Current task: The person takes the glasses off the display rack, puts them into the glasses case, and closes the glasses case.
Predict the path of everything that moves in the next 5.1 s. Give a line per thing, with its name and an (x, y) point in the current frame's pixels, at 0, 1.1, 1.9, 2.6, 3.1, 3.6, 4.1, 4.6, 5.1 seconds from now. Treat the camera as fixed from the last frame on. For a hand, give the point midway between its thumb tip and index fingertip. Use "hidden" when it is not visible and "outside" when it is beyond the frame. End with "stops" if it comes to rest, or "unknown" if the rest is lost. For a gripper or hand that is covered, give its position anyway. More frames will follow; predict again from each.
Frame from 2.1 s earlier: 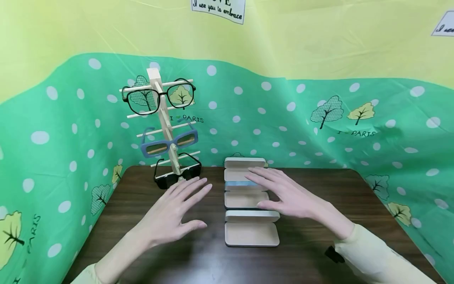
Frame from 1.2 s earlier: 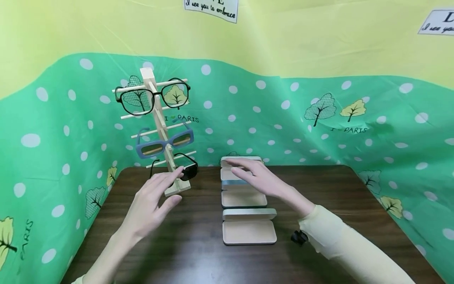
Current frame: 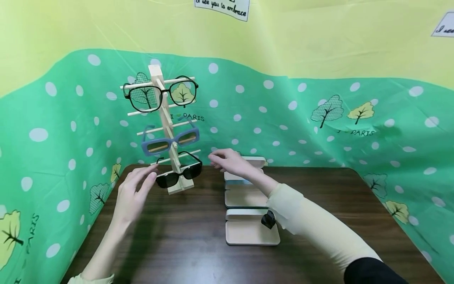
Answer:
black sunglasses: (179, 174) (180, 175) (183, 177) (203, 186) (218, 192) (236, 196) (245, 199) (253, 203) (257, 206)
left hand: (161, 170) (163, 174) (167, 177) (182, 188) (196, 190) (213, 188) (221, 186) (230, 188) (236, 195)
right hand: (215, 157) (204, 164) (208, 164) (226, 169) (244, 178) (263, 186) (274, 190) (280, 195) (284, 199)

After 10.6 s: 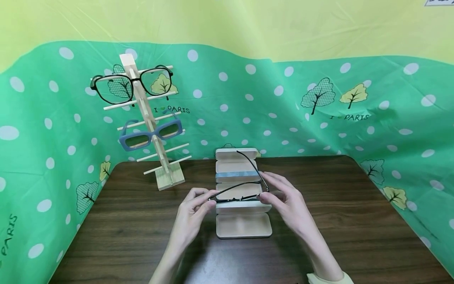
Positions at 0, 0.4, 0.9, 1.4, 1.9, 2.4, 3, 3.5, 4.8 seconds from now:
black sunglasses: (238, 200) (238, 200) (239, 200) (239, 200) (238, 201) (238, 202) (239, 203) (239, 205) (242, 217)
left hand: (223, 198) (224, 198) (224, 199) (223, 199) (223, 199) (223, 199) (224, 199) (225, 201) (227, 210)
right hand: (267, 184) (267, 185) (268, 186) (267, 188) (268, 191) (266, 194) (265, 196) (265, 198) (270, 212)

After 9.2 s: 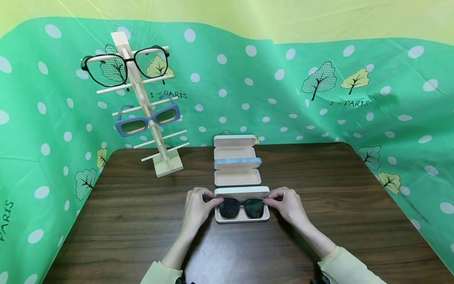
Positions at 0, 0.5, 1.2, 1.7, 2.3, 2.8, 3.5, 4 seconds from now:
left hand: (225, 201) (225, 198) (220, 191) (225, 190) (227, 192) (228, 193) (226, 196) (225, 198)
right hand: (273, 202) (274, 199) (276, 188) (272, 192) (272, 194) (273, 195) (269, 196) (268, 196)

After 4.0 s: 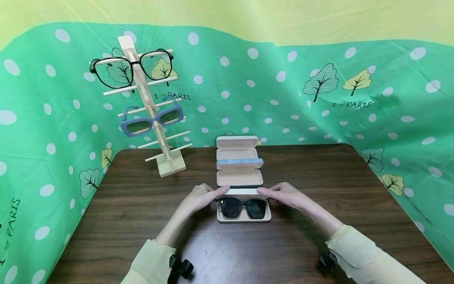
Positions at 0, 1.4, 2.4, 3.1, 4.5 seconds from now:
left hand: (227, 198) (229, 198) (229, 201) (229, 203) (234, 214)
right hand: (270, 197) (270, 202) (270, 202) (269, 204) (268, 211)

